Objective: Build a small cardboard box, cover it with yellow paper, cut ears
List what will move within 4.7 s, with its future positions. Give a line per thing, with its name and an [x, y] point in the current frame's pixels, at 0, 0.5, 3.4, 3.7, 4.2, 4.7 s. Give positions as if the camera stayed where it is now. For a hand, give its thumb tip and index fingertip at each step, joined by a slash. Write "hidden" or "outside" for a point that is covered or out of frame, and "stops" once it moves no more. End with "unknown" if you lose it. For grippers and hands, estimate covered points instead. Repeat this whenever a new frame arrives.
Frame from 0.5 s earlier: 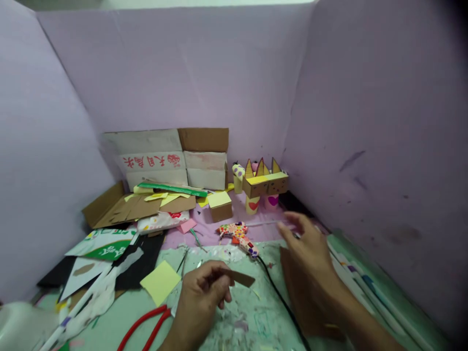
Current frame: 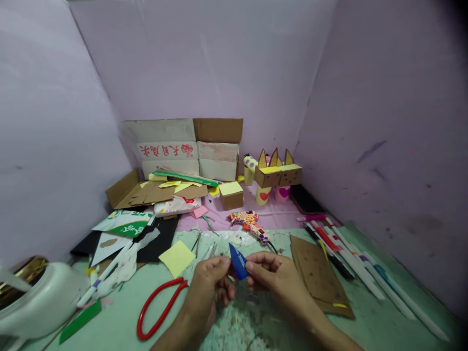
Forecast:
small blue and brown cardboard triangle: [238, 263] [254, 260] [247, 260] [247, 263] [237, 282] [238, 280]
scissors with red and yellow handles: [179, 288] [182, 307] [161, 281] stops
white and brown cardboard trapezoid: [110, 247] [110, 247] [112, 215] [219, 257] [209, 249] [217, 256]
left hand: [236, 256]/[238, 269] [201, 262]/[201, 271] [121, 226]/[116, 222] [224, 267]/[221, 258] [208, 253]/[206, 247] [218, 263]/[212, 255]
right hand: [243, 263]/[245, 263] [248, 261]/[254, 260] [245, 264]/[249, 262] [248, 272]/[252, 269] [234, 291]/[244, 284] [235, 288]/[245, 282]

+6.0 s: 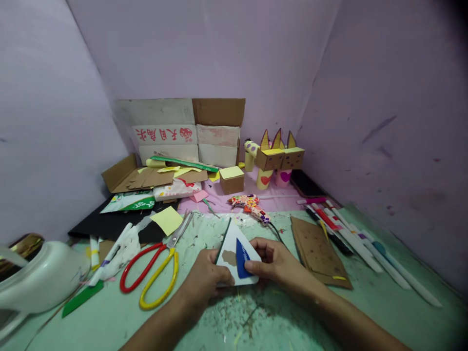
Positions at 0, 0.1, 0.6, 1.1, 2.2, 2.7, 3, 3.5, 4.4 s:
small blue and brown cardboard triangle: [243, 260] [243, 261] [244, 252] [246, 250] [257, 258] [270, 237] [256, 240] [244, 252] [247, 256]
white and brown cardboard trapezoid: [235, 255] [234, 257] [236, 242] [235, 242] [240, 240] [234, 238] [232, 236] [235, 239] [243, 241]
left hand: [234, 282]/[236, 272] [231, 278]/[234, 268] [238, 252]/[234, 266] [240, 253]/[237, 264] [253, 267]/[246, 248] [231, 245]/[237, 239] [229, 244]/[232, 237] [236, 245]/[241, 243] [250, 256]/[250, 249]
right hand: [242, 272]/[246, 258] [242, 270]/[246, 261] [241, 262]/[244, 256] [243, 256]/[245, 259] [241, 260]/[247, 267] [271, 228]/[253, 225] [255, 241]/[257, 240] [241, 253]/[250, 255] [243, 251]/[243, 251]

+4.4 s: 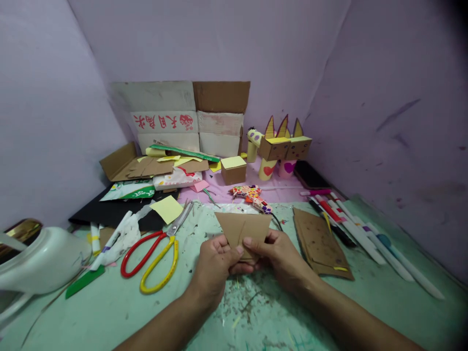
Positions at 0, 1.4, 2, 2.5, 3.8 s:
left hand: [251, 245]/[250, 239] [251, 248]/[244, 238] [251, 248]/[244, 239] [253, 249]/[245, 240] [247, 246]/[239, 239]

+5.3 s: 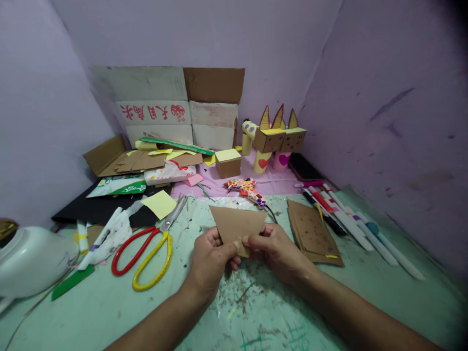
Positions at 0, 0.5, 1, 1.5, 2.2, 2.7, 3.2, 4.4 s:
scissors with red and yellow handles: [154, 239] [154, 239] [154, 239] [154, 239] [154, 239] [159, 234] [164, 224] [201, 237]
white and brown cardboard trapezoid: [238, 226] [236, 227] [234, 226] [235, 226] [243, 217] [253, 207] [261, 200] [232, 235]
left hand: [242, 245]/[238, 237] [241, 243]/[236, 236] [240, 240]/[233, 236] [241, 240]/[234, 236] [230, 230]/[220, 216] [148, 249]/[155, 232] [186, 221]/[183, 211] [231, 236]/[225, 229]
right hand: [243, 242]/[239, 239] [252, 230]/[243, 239] [257, 235]/[240, 239] [249, 247]/[236, 241] [247, 233]/[246, 229] [257, 222]/[254, 217] [265, 217]/[263, 211] [238, 252]/[232, 241]

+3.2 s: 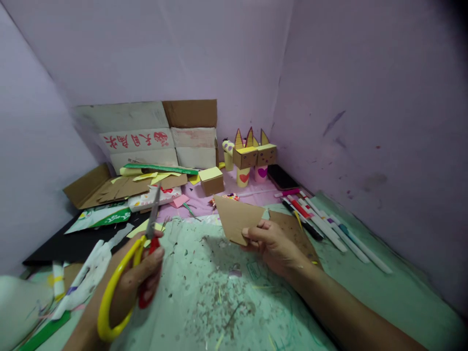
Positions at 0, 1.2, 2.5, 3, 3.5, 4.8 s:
scissors with red and yellow handles: [142, 255] [181, 263] hidden [210, 279] [209, 277] [210, 281]
white and brown cardboard trapezoid: [238, 217] [215, 256] [245, 221] [245, 221] [242, 224] [239, 228]
left hand: [167, 248]/[166, 237] [212, 257]/[209, 250] unknown
right hand: [242, 234]/[242, 228] [221, 273]/[216, 262] [238, 242]/[235, 233] [239, 243]/[234, 234] [236, 246]/[232, 237] [238, 247]/[234, 242]

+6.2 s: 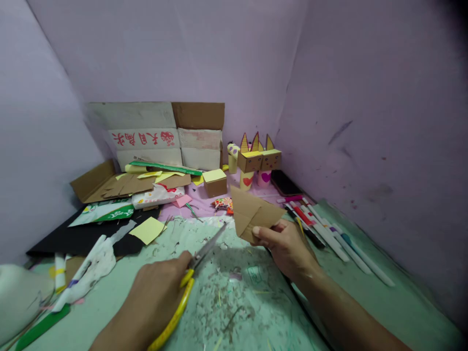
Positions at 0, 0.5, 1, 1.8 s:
scissors with red and yellow handles: [188, 273] [160, 263] stops
white and brown cardboard trapezoid: [253, 214] [218, 272] [213, 265] [218, 259]
left hand: [183, 274]/[187, 277] [201, 268]/[201, 245] [213, 268]/[215, 264] [218, 259]/[219, 250]
right hand: [252, 231]/[252, 231] [226, 294]/[225, 296] [223, 283]/[221, 269] [225, 263]/[229, 262]

